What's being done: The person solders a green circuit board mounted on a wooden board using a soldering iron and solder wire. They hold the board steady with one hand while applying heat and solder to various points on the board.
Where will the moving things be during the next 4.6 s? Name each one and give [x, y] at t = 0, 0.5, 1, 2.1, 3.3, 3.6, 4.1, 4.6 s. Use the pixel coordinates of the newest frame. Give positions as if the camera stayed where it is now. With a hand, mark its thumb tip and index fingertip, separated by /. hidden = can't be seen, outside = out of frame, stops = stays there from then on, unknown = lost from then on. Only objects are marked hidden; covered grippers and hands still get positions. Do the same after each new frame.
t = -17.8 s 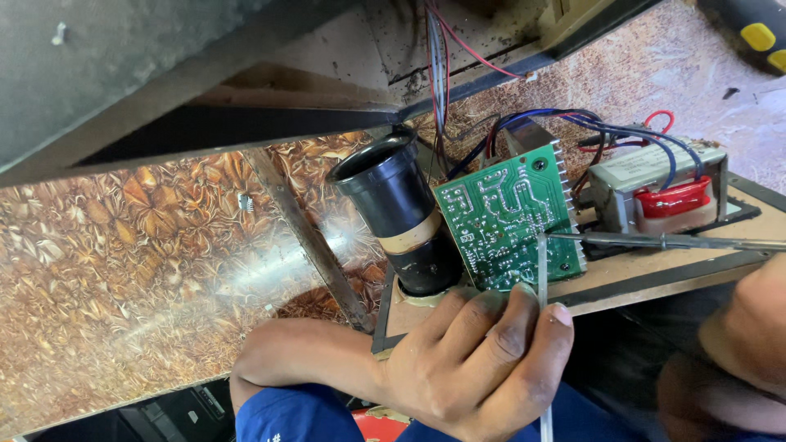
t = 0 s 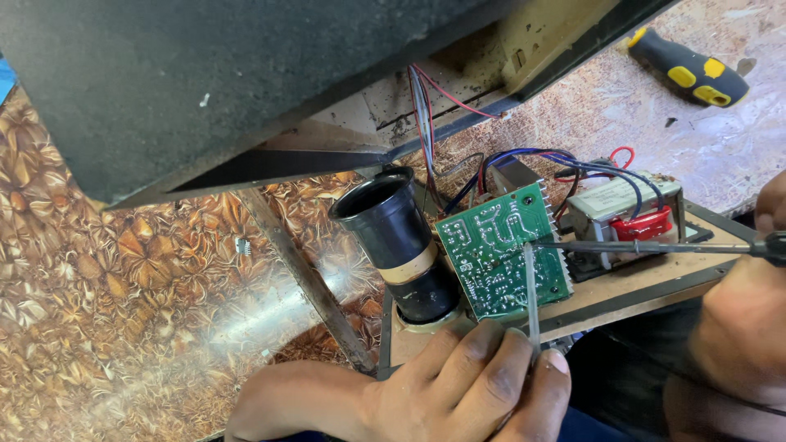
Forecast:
soldering iron with grey and black handle: [764, 249] [768, 257] [769, 253] outside outside outside outside outside
silvery solder strip: [533, 319] [532, 321] [532, 319] [479, 311] [504, 357] [496, 356] [491, 333] [487, 313]
left hand: [562, 358]/[560, 369] [556, 362]/[556, 368] [561, 363]/[556, 369] [461, 338]/[482, 334] [479, 368]/[521, 369] [475, 366]/[503, 365] [485, 347]/[510, 343] [467, 328]/[505, 322]
right hand: [761, 245]/[738, 262] [683, 269]/[695, 257] outside/[785, 277] outside outside outside outside outside

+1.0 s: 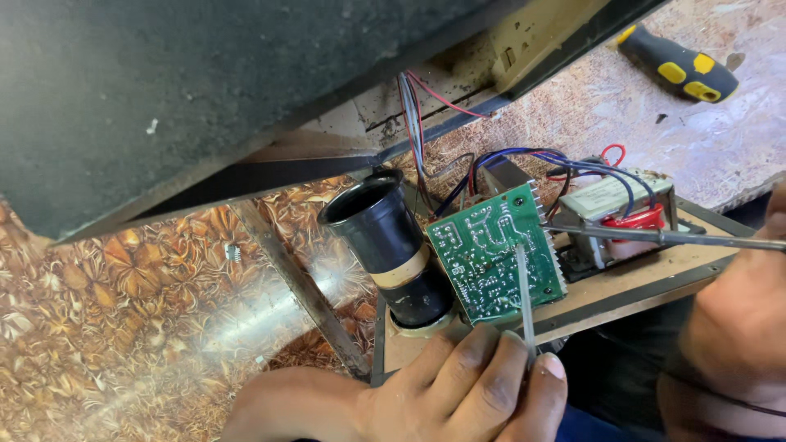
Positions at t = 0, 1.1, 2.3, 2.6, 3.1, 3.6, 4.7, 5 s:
soldering iron with grey and black handle: [761, 244] outside outside outside outside outside outside outside
silvery solder strip: [527, 319] [473, 312] [499, 359] [491, 358] [486, 334] [481, 314] [487, 336] [465, 335]
left hand: [556, 363]/[552, 370] [457, 339]/[477, 335] [475, 371]/[516, 372] [470, 368]/[498, 367] [480, 349]/[505, 344] [461, 329]/[499, 323] [482, 361]/[490, 329] [469, 361]/[464, 326]
right hand: [782, 226]/[778, 269] outside outside outside outside outside outside outside

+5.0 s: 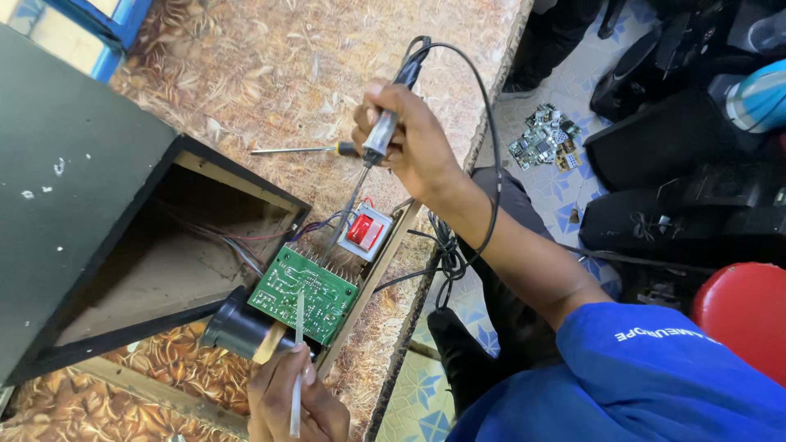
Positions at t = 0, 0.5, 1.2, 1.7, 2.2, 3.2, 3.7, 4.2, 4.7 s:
soldering iron with grey and black handle: [379, 138] [370, 160] [371, 180] [407, 183] [407, 190] [392, 189] [403, 183] [417, 186] [403, 193]
silvery solder strip: [298, 362] [305, 367] [309, 379] [289, 372] [289, 348] [282, 343] [287, 348] [282, 347] [284, 342]
left hand: [309, 376]/[297, 357] [312, 378]/[305, 360] [315, 377]/[310, 370] [296, 365]/[292, 361] [290, 360]/[291, 354] [284, 353]/[287, 346] [296, 354]/[288, 346] [282, 367]/[293, 351] [287, 349]/[290, 347]
right hand: [367, 100]/[377, 132] [378, 115]/[382, 149] [376, 139]/[396, 153] [402, 165]/[424, 182] [393, 168]/[418, 195] [388, 169]/[412, 186] [403, 167]/[425, 177] [411, 165]/[428, 185] [392, 171]/[417, 192]

